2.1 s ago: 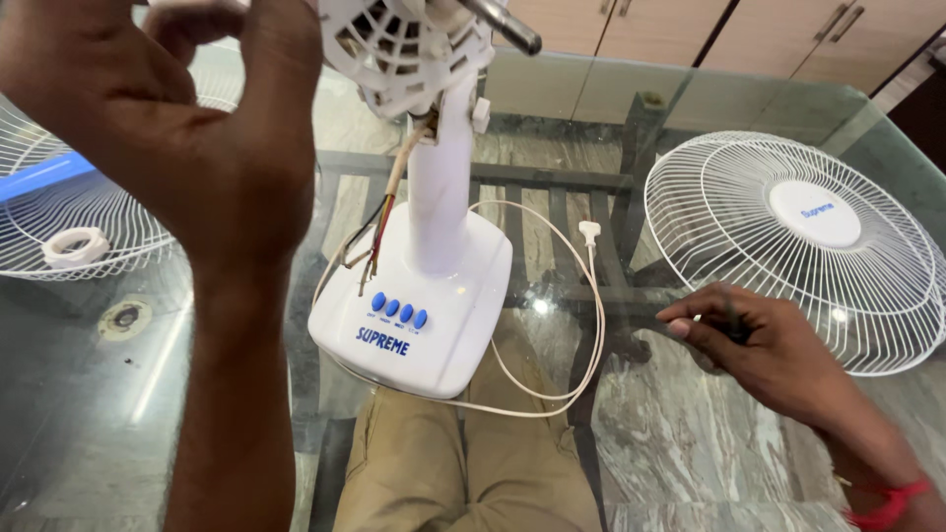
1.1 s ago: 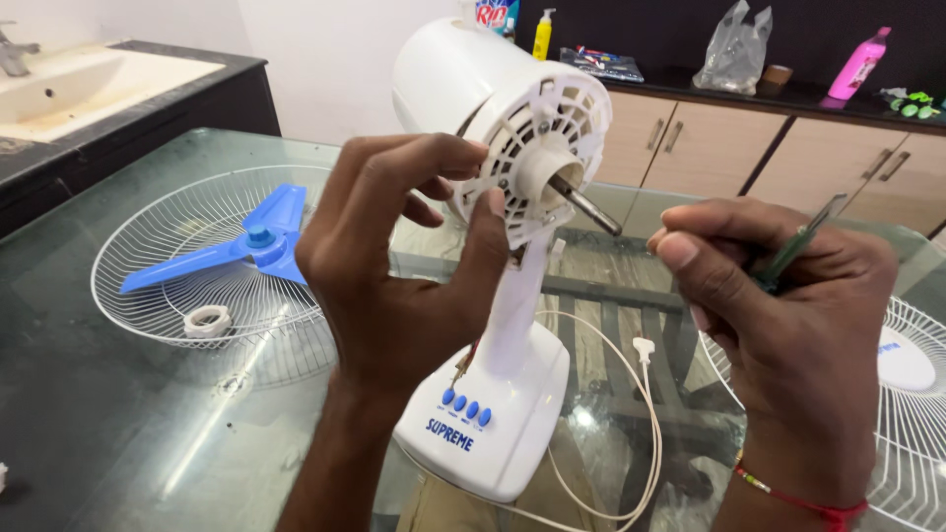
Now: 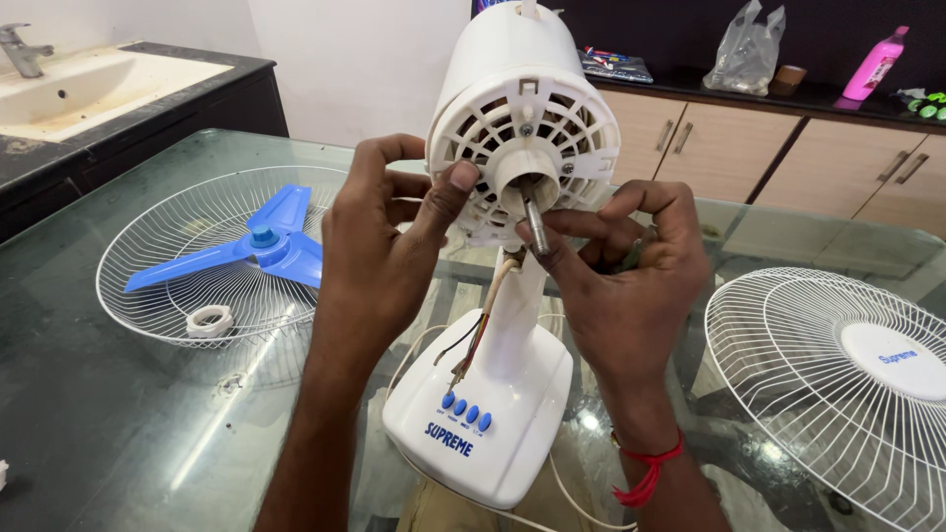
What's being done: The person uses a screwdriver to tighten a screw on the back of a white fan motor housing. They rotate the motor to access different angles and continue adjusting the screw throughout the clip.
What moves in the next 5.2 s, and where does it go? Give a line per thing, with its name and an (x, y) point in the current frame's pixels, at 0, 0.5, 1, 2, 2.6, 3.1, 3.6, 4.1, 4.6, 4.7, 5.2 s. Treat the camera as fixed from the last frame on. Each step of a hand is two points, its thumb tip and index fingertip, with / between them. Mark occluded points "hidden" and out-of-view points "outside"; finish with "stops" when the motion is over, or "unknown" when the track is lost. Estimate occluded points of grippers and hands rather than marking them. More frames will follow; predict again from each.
green screwdriver: (636, 254) (646, 235) (647, 228) (721, 228) (680, 244) (667, 239) (657, 241) (648, 255) (646, 256) (648, 254) (641, 249)
white table fan motor housing: (520, 126) (523, 122) (523, 126) (527, 129) (508, 120) (504, 120) (502, 117) (499, 118) (495, 116) stops
left hand: (476, 173)/(430, 157) (502, 233)/(437, 154) (526, 221)/(436, 125) (527, 210)/(512, 133) (519, 206)/(510, 119) (525, 210)/(511, 116) (524, 207)/(512, 118) (524, 209)/(514, 118) (515, 206)/(511, 120) stops
right hand: (541, 219)/(602, 203) (540, 217)/(608, 197) (549, 219)/(599, 197) (696, 226)/(765, 183) (672, 240)/(735, 233) (647, 235)/(721, 230) (635, 236)/(708, 243) (625, 249)/(690, 260) (613, 244)/(703, 254) (617, 244)/(701, 253) (611, 249)/(679, 257)

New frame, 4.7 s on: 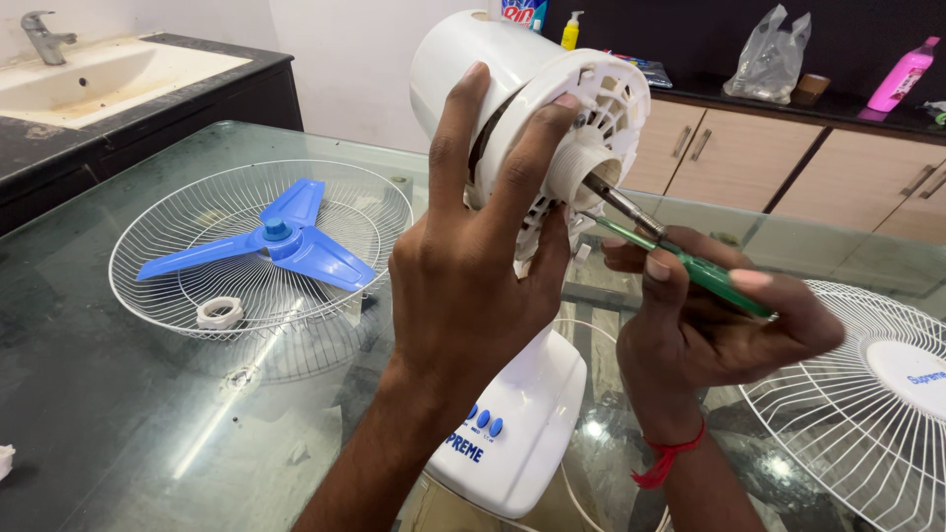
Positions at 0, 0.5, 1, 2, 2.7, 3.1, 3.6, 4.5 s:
green screwdriver: (692, 270) (683, 264) (673, 266) (686, 275) (682, 284) (693, 269) (688, 275) (669, 283)
right hand: (658, 258)/(751, 271) (650, 262)/(726, 275) (643, 267)/(729, 276) (685, 285)/(781, 303) (686, 281)/(780, 314) (683, 268)/(785, 280) (681, 273)/(784, 298) (714, 312)/(702, 251)

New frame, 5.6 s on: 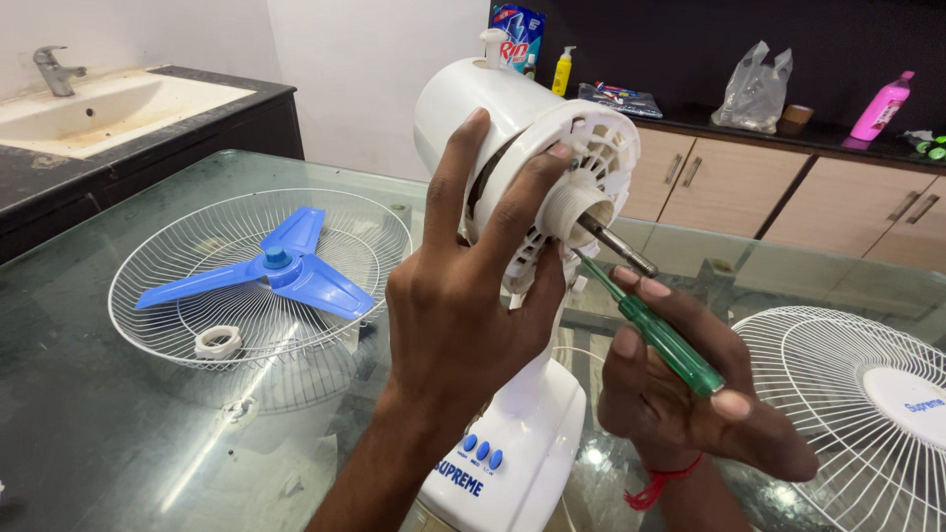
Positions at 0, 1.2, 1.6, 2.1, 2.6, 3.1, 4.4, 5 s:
green screwdriver: (650, 325) (678, 310) (670, 318) (674, 325) (677, 322) (682, 314) (688, 313) (692, 312)
right hand: (614, 334)/(710, 374) (709, 339)/(703, 287) (639, 307)/(745, 357) (648, 308)/(737, 349) (653, 312)/(742, 348) (704, 337)/(753, 303) (658, 318)/(762, 337) (710, 335)/(724, 280)

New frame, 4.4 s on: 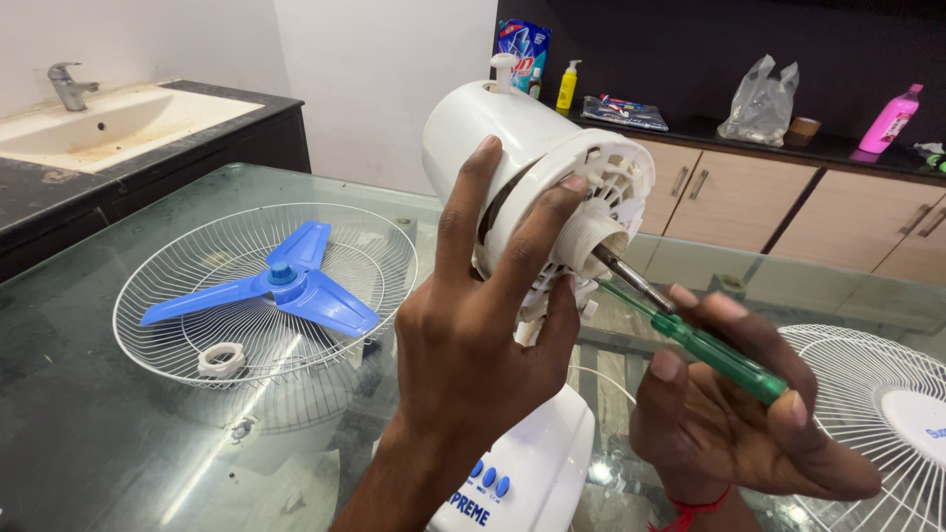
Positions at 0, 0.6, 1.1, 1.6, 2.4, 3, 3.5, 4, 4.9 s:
green screwdriver: (695, 341) (698, 335) (695, 342) (698, 331) (685, 337) (680, 338) (675, 337) (664, 342) (673, 332)
left hand: (556, 282)/(566, 184) (558, 287)/(567, 187) (562, 285)/(569, 194) (560, 291)/(564, 193) (561, 294)/(564, 195) (556, 296)/(562, 193) (560, 289)/(560, 196) (559, 290)/(558, 191) (566, 305)/(552, 198)
right hand: (664, 345)/(771, 368) (717, 361)/(730, 303) (682, 334)/(790, 371) (677, 328)/(791, 359) (693, 353)/(766, 359) (665, 346)/(769, 376) (661, 338)/(775, 376) (649, 364)/(744, 383) (663, 344)/(745, 343)

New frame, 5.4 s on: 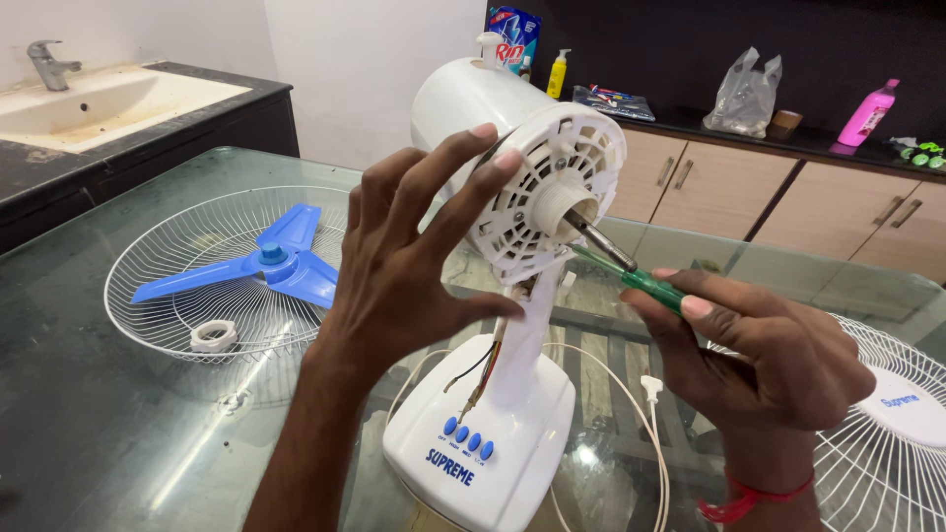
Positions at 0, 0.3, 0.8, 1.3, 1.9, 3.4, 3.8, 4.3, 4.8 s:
green screwdriver: (650, 287) (622, 270) (626, 255) (632, 262) (631, 264) (602, 275) (613, 267) (603, 259) (598, 252)
white table fan motor housing: (525, 164) (521, 160) (509, 158) (508, 159) (505, 160) (517, 159) stops
left hand: (518, 328)/(503, 166) (535, 275)/(489, 162) (535, 256)/(519, 173) (536, 259)/(517, 171) (527, 259)/(521, 171) (531, 273)/(525, 161) (535, 265)/(527, 164) (534, 256)/(528, 165) (533, 257)/(531, 157)
right hand: (637, 300)/(697, 305) (624, 287)/(654, 277) (627, 267)/(650, 250) (622, 273)/(647, 248) (619, 267)/(646, 257) (598, 278)/(618, 254) (596, 277)/(622, 249) (597, 283)/(619, 247) (599, 274)/(620, 250)

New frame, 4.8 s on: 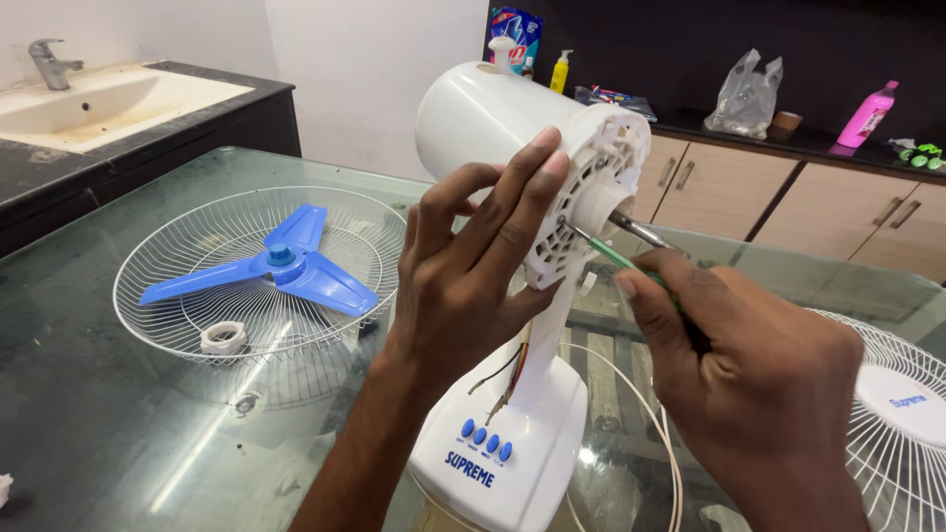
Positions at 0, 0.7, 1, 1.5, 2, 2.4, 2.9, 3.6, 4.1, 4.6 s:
green screwdriver: (624, 263) (683, 235) (684, 234) (683, 240) (630, 198) (626, 198) (630, 200) (642, 215) (681, 238) (658, 237)
white table fan motor housing: (538, 164) (555, 174) (555, 175) (549, 170) (546, 170) (541, 172) (546, 171) (549, 172) (560, 170) (562, 167)
left hand: (553, 266)/(559, 169) (556, 295)/(561, 163) (556, 295)/(561, 162) (551, 292)/(555, 159) (550, 281)/(552, 157) (551, 288)/(546, 158) stops
right hand: (626, 285)/(646, 260) (669, 249)/(693, 212) (669, 248)/(693, 213) (665, 265)/(678, 217) (701, 290)/(650, 219) (676, 283)/(646, 215) (680, 272)/(649, 210) (660, 255)/(652, 203) (705, 270)/(705, 238) (685, 281)/(678, 248)

